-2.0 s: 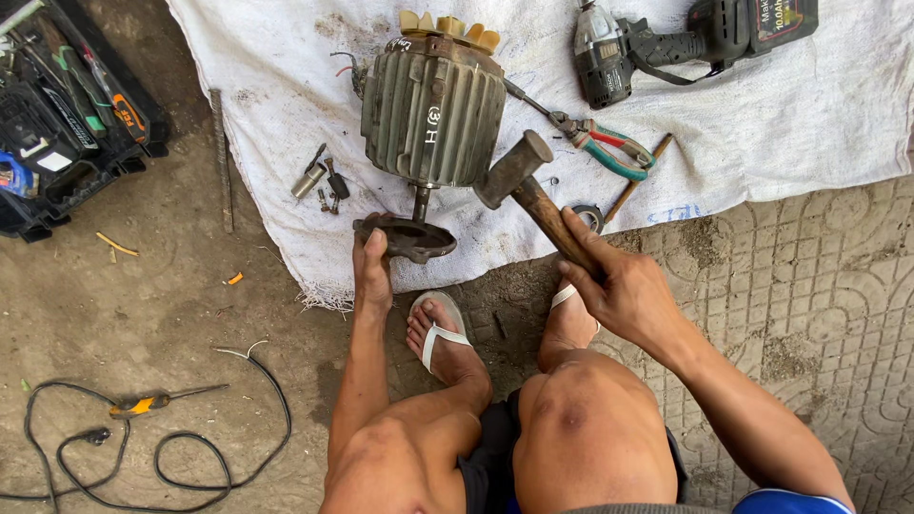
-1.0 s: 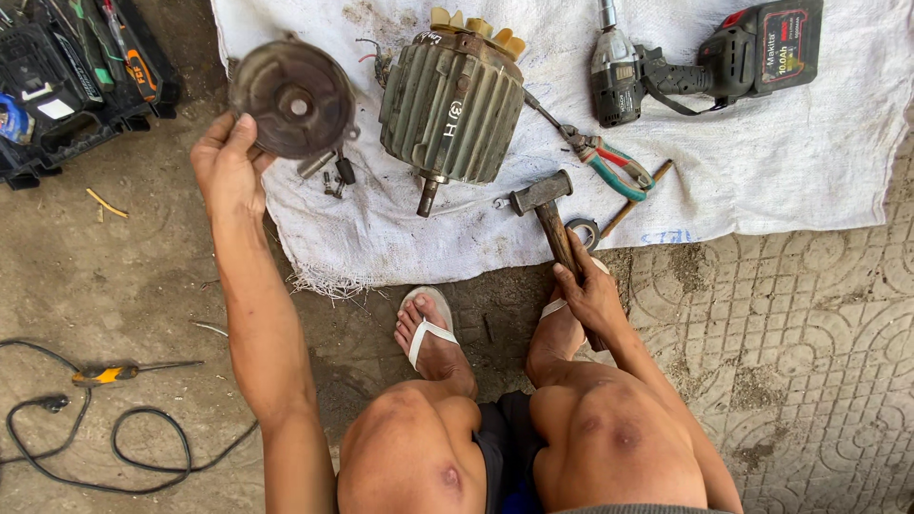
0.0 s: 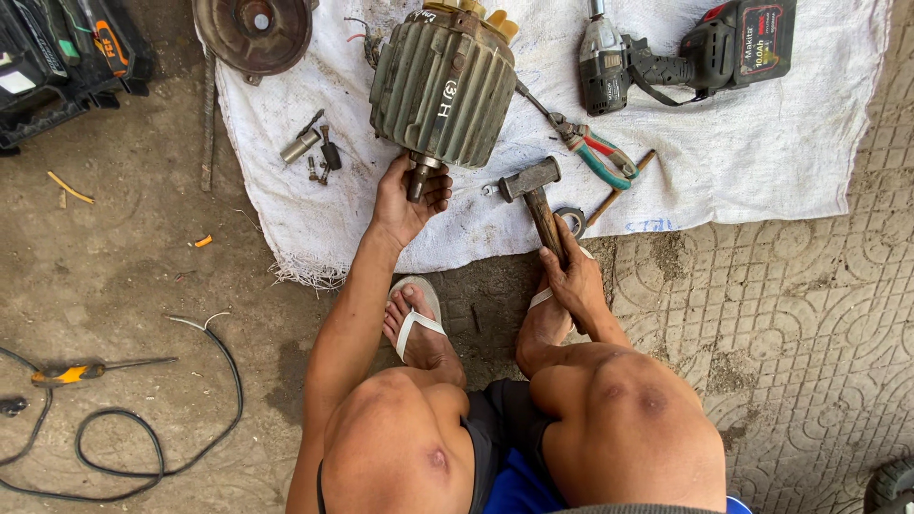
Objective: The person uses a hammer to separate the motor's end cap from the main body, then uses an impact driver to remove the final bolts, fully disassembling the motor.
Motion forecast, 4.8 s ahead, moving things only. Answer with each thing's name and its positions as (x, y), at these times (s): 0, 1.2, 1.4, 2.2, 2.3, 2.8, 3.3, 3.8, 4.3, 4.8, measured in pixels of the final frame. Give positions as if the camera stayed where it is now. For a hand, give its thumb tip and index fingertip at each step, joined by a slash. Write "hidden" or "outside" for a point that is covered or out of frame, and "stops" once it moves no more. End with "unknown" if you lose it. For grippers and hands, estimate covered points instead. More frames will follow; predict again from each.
left hand: (411, 151)/(448, 168) (367, 174)/(379, 164) (407, 165)/(418, 163) (420, 161)/(420, 161) (420, 161)/(420, 161) (420, 182)/(424, 187) (422, 180)/(429, 186) (421, 185)/(428, 189) (413, 191)/(422, 196) (416, 193)/(429, 200)
right hand: (546, 250)/(555, 216) (545, 252)/(557, 218) (545, 252)/(555, 218) (543, 252)/(554, 219) (544, 251)/(555, 218) (545, 252)/(556, 216) (545, 250)/(556, 216) (546, 225)/(559, 205) outside outside/(454, 8)

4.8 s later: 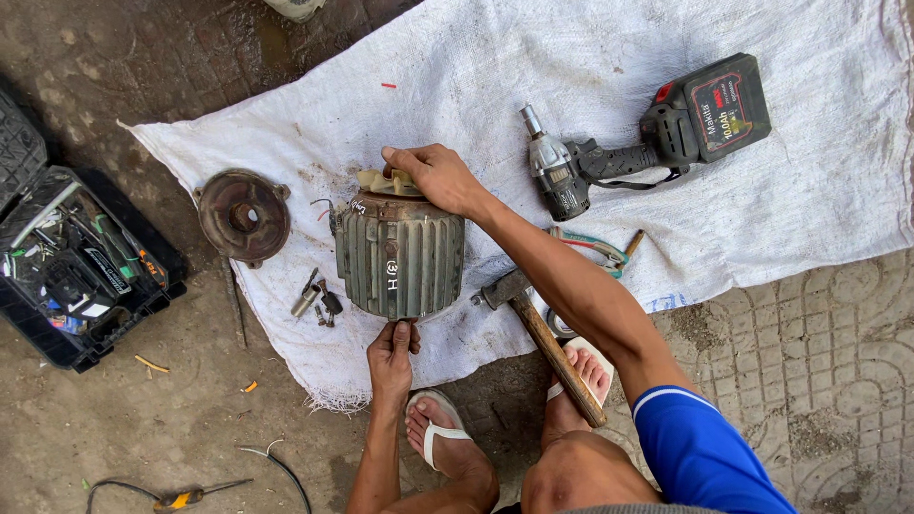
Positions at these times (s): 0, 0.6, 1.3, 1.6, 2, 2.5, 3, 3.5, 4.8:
left hand: (401, 323)/(417, 322) (405, 321)/(419, 317) (408, 318)/(420, 313) (405, 318)/(419, 315) (405, 314)/(419, 310) (404, 315)/(419, 309) (401, 316)/(419, 311) (397, 306)/(404, 288) (333, 290)/(317, 261)
right hand: (384, 150)/(386, 177) (404, 132)/(390, 172) (395, 148)/(380, 177) (399, 162)/(385, 170) (415, 168)/(393, 156) (403, 168)/(390, 176) (405, 172)/(411, 158) (410, 183)/(408, 187) (419, 168)/(441, 195)

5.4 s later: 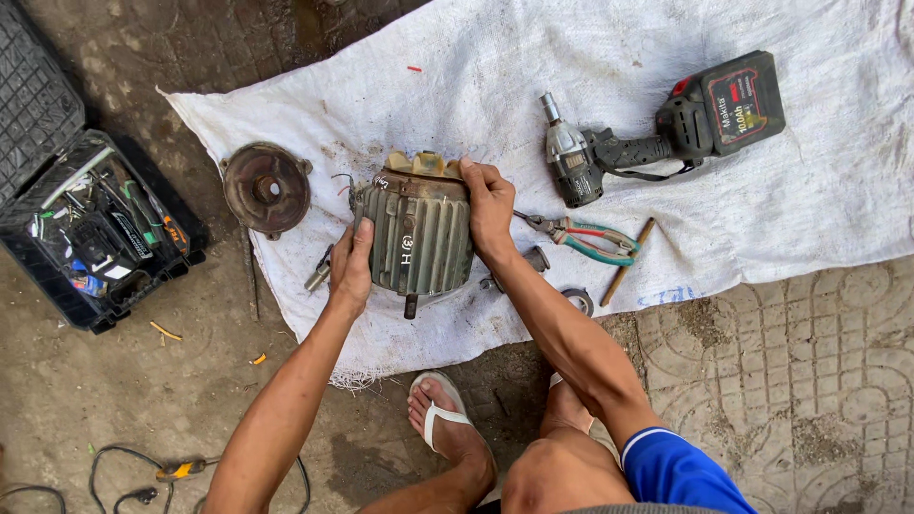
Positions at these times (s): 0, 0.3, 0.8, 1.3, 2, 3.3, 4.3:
wooden-handled hammer: (534, 261) (534, 261) (534, 261) (534, 261) (534, 261) (553, 307) (594, 292)
finned electric motor with yellow fan: (413, 233) (417, 247) (430, 250) (422, 251) (427, 252) (425, 245) (422, 243)
left hand: (366, 216)/(377, 213) (390, 222)/(386, 212) (402, 218)/(386, 192) (474, 183)/(426, 161) (464, 193)/(441, 166) (357, 266)/(353, 252) (142, 239)/(159, 241)
right hand: (464, 162)/(456, 175) (486, 212)/(475, 220) (485, 211)/(488, 217) (493, 209)/(494, 216) (492, 210)/(496, 221) (540, 333)/(566, 303) (554, 346)/(558, 322)

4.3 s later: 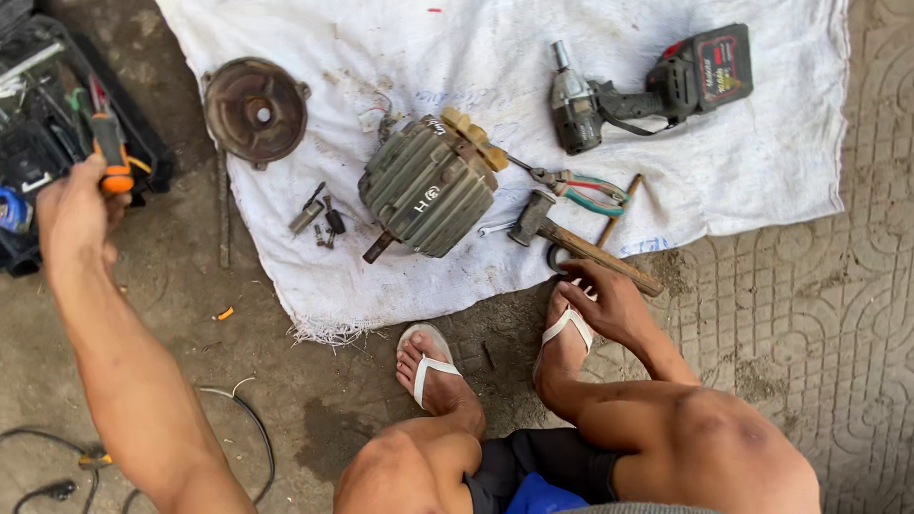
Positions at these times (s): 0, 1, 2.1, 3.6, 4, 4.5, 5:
orange and black screwdriver: (110, 147) (522, 203) (509, 202) (500, 191) (496, 205) (500, 192) (494, 208)
left hand: (97, 156)/(116, 165) (503, 128)/(452, 112) (505, 131)/(472, 125) (484, 118)/(458, 110) stops
right hand: (561, 286)/(560, 268) (528, 195)/(509, 216) (516, 185)/(503, 202) (517, 187)/(501, 209) (517, 201)/(512, 205) (520, 179)/(516, 185) (517, 199)/(521, 202)

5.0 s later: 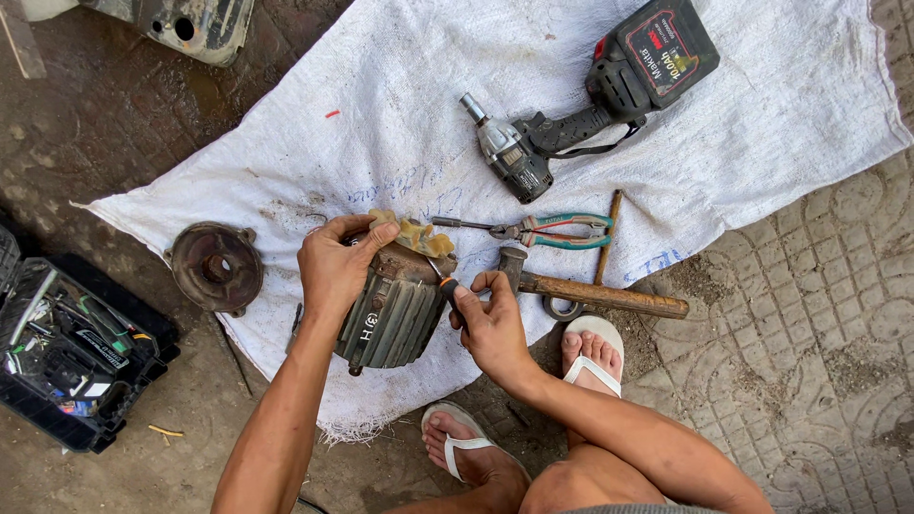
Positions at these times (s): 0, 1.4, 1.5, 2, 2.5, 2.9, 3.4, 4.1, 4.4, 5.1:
wooden-handled hammer: (571, 290) (553, 279) (552, 272) (676, 234) (694, 224) stops
finned electric motor with yellow fan: (388, 301) (387, 288) (387, 285) (385, 288) (386, 295) (385, 297) (387, 296) (369, 315) (371, 305) (373, 304)
orange and black screwdriver: (451, 290) (568, 195) (568, 195) (568, 195) (568, 195) (560, 233) (508, 272) stops
cordless impact driver: (574, 127) (574, 127) (574, 127) (574, 127) (574, 127) (574, 127) (578, 118) (557, 327) (538, 288) (537, 265)
left hand: (397, 227)/(372, 224) (427, 338)/(340, 277) (422, 334)/(341, 273) (414, 342)/(353, 272) (409, 352)/(359, 283) (409, 350)/(356, 285) (409, 351)/(357, 288) (436, 329)/(386, 268) (433, 306)/(372, 262) (437, 301)/(373, 260)
right hand: (461, 287)/(470, 285) (541, 306)/(556, 270) (540, 295)/(556, 264) (654, 247)/(687, 238) (597, 120)/(577, 85) (565, 208)/(525, 173) (547, 138)/(516, 111) (494, 317)/(509, 316) (493, 289)/(499, 282) (503, 281)/(505, 285)

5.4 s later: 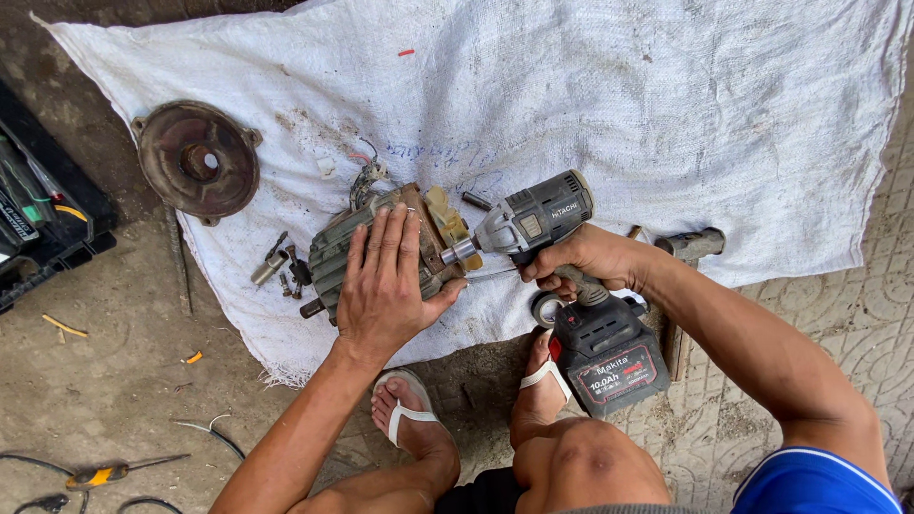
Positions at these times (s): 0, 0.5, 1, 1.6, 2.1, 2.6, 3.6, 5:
finned electric motor with yellow fan: (380, 256) (384, 254) (380, 262) (380, 265) (383, 273) (383, 273) (397, 246) (398, 255)
cordless impact driver: (571, 276) (578, 271) (596, 258) (605, 308) (592, 321) (587, 355) (538, 205) (565, 212)
short rusty bolt: hidden hidden hidden (500, 311) (365, 229) (267, 169) (283, 122) (283, 122)
left hand: (463, 278)/(416, 215) (466, 292)/(454, 236) (469, 261)/(460, 217) (490, 307)/(481, 297) (384, 224)/(372, 205) (273, 167)/(264, 171) (449, 280)/(399, 189) (410, 230)/(392, 183)
right hand: (530, 276)/(528, 278) (538, 270)/(538, 266) (552, 255)/(548, 251) (580, 318)/(584, 311) (585, 312)/(568, 298) (567, 327)/(565, 327) (488, 202)/(508, 211) (531, 209)/(541, 219)

